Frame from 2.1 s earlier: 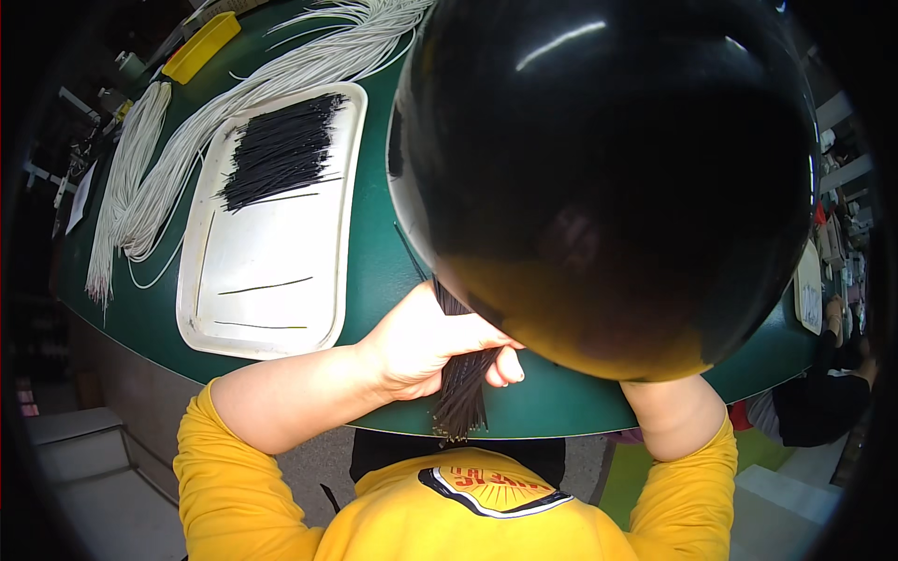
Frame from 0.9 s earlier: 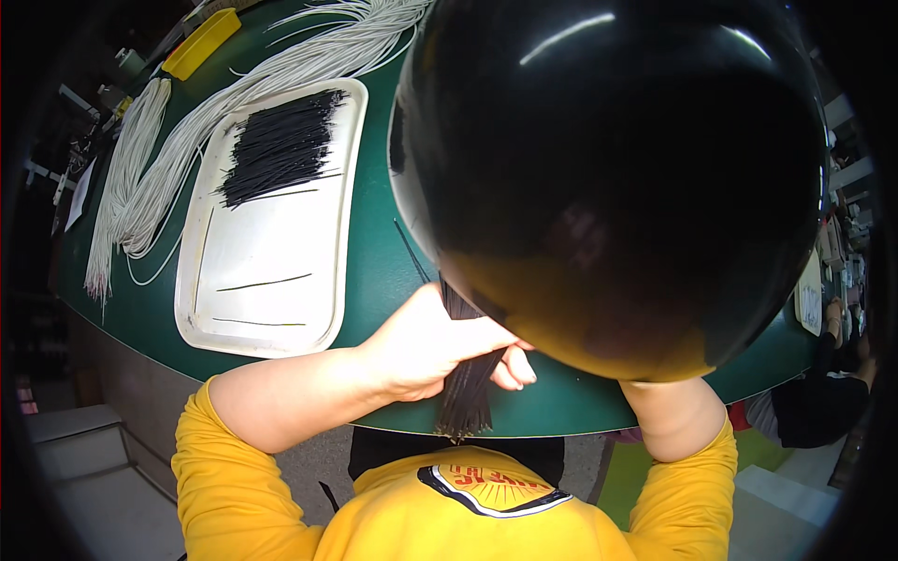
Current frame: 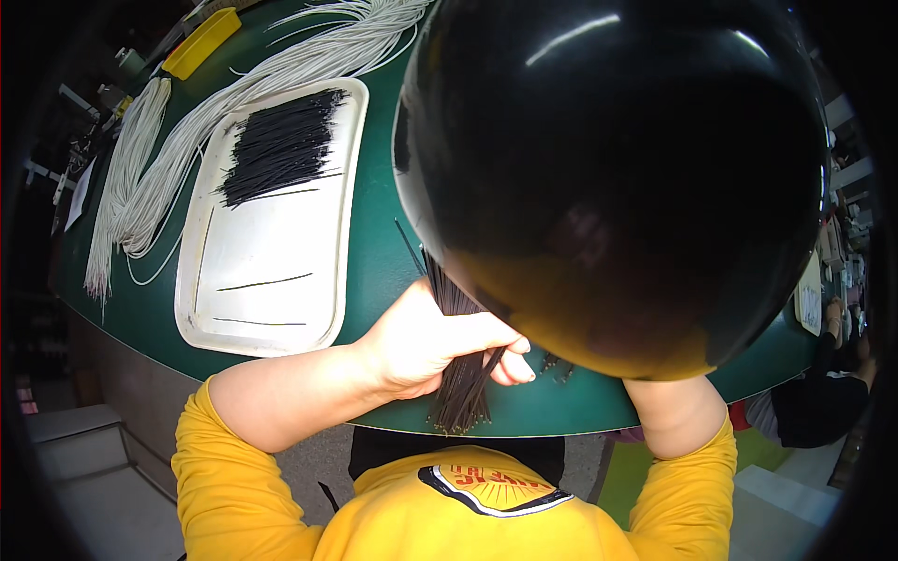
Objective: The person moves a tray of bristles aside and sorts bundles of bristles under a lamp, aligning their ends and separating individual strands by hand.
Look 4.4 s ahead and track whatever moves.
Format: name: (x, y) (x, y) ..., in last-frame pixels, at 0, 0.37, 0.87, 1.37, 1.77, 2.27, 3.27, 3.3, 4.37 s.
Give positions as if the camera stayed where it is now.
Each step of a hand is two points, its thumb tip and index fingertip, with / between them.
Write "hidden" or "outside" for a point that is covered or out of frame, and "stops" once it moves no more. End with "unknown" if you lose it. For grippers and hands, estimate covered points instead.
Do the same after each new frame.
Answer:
thick bundle of black bristles: (462, 344) (461, 341) (461, 342) (462, 343) (465, 349) (470, 356) (463, 345) (463, 345) (473, 383)
smaller bundle of black bristles: (556, 366) (542, 353) (545, 358) hidden hidden hidden (555, 362) (553, 362) hidden
left hand: (515, 326)/(524, 329) (514, 325)/(523, 329) (513, 324)/(526, 320) (512, 323)/(528, 317) (521, 318)/(542, 314) (519, 320)/(539, 330) (517, 328)/(526, 334) (517, 327)/(526, 334) (523, 377)/(539, 361)

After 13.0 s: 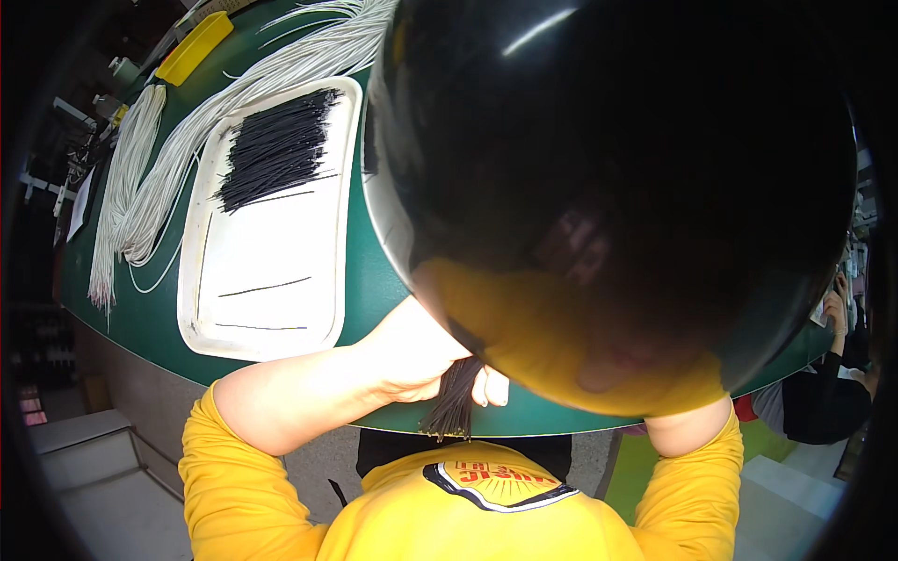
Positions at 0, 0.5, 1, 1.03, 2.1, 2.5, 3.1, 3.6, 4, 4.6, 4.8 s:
left hand: (505, 336)/(522, 328) (507, 338)/(516, 327) (488, 329)/(509, 323) (484, 330)/(509, 324) (484, 324)/(507, 321) (503, 314)/(514, 322) (504, 323)/(513, 326) (503, 338)/(513, 334) (495, 339)/(511, 328) (487, 332)/(511, 333) (496, 328)/(523, 318)

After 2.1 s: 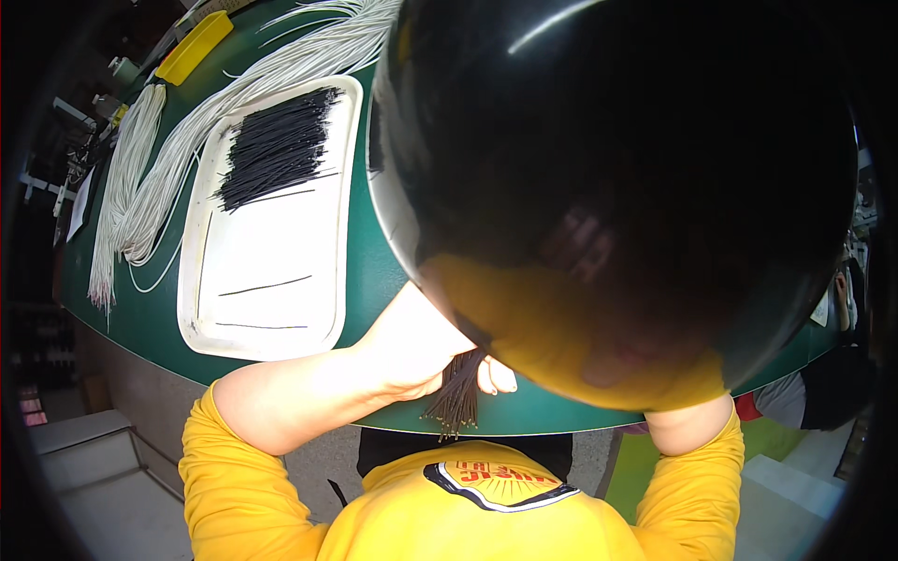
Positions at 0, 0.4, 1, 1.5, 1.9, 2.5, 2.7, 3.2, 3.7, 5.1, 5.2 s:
thick bundle of black bristles: (463, 359) (466, 358) (465, 362) (465, 364) (470, 364) (469, 360) (469, 362) (454, 438) (421, 308) (449, 304) (451, 309)
smaller bundle of black bristles: hidden hidden hidden hidden hidden hidden hidden hidden (542, 384) (538, 353) (538, 352)
left hand: (491, 325)/(514, 323) (510, 316)/(521, 324) (511, 325)/(519, 328) (510, 340)/(520, 336) (502, 341)/(518, 330) (494, 334)/(518, 335) (503, 330)/(530, 319) (518, 433)/(540, 420) (463, 291)/(462, 309) (517, 325)/(516, 316) (523, 319)/(523, 309)
right hand: (611, 298)/(588, 291) (612, 324)/(588, 314) (628, 307)/(602, 294) (623, 311)/(595, 295) (646, 328)/(618, 311) (649, 314)/(618, 294) (638, 322)/(605, 302) (609, 326)/(568, 301) (584, 309)/(535, 284) (523, 352)/(503, 381) (518, 342)/(499, 381)

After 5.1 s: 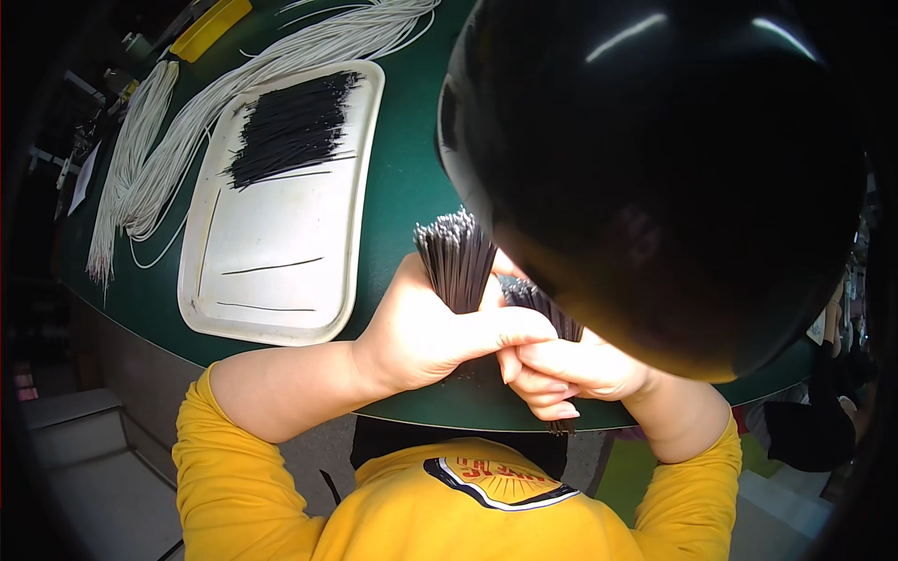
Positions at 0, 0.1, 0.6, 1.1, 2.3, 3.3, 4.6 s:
thick bundle of black bristles: (463, 292) (465, 296) (459, 298) (464, 300) (440, 302) (379, 456) (475, 316)
smaller bundle of black bristles: (550, 344) (550, 343) (555, 353) (557, 351) (703, 214) hidden hidden
left hand: (530, 316)/(529, 307) (536, 309)/(536, 301) (531, 320)/(544, 313) (534, 317)/(545, 306) (487, 269)/(470, 294) (387, 483)/(388, 468) (502, 258)/(531, 289)
right hand: (536, 342)/(513, 370) (532, 331)/(509, 371) (532, 321)/(499, 382) (524, 340)/(501, 391) (671, 232)/(699, 195) (529, 505)/(521, 478) (557, 267)/(552, 261)

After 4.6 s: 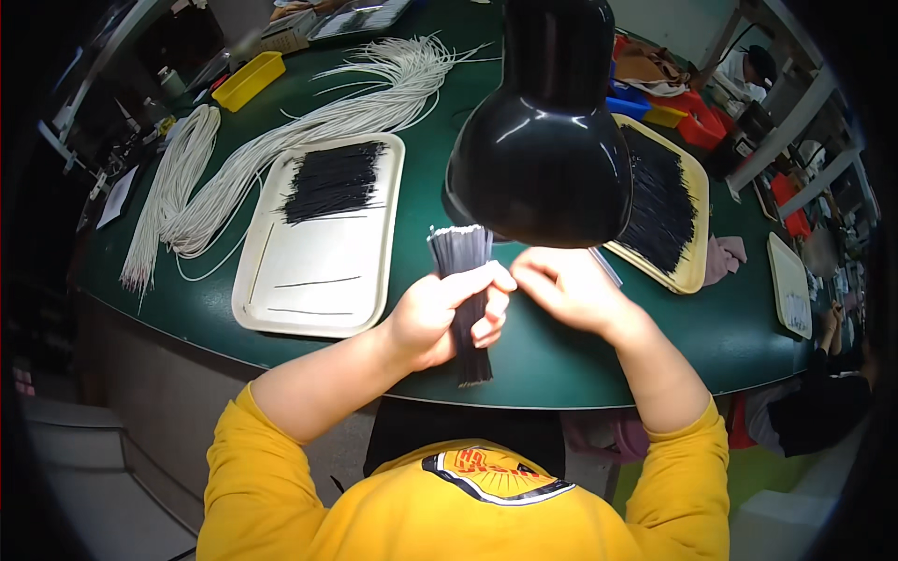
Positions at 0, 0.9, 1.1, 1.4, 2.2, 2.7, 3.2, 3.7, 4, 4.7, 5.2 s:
thick bundle of black bristles: (467, 304) (467, 322) (476, 330) (457, 326) (467, 330) (466, 329) (470, 331) (472, 331) (472, 332) (474, 330) (482, 332)
left hand: (483, 266)/(503, 284) (502, 296)/(513, 301) (513, 298)/(520, 304) (501, 307)/(504, 309) (504, 307)/(507, 308) (508, 269)/(518, 268) (505, 306)/(516, 299) (503, 309)/(509, 309) (507, 306)/(514, 306) (508, 305)/(517, 303) (500, 301)/(526, 307)
right hand: (526, 277)/(523, 275) (529, 292)/(519, 253) (553, 270)/(552, 239) (539, 273)/(532, 249) (534, 291)/(526, 246) (555, 278)/(543, 247) (538, 288)/(528, 250) (563, 281)/(554, 239) (549, 288)/(542, 253) (522, 295)/(526, 244) (542, 283)/(532, 244)

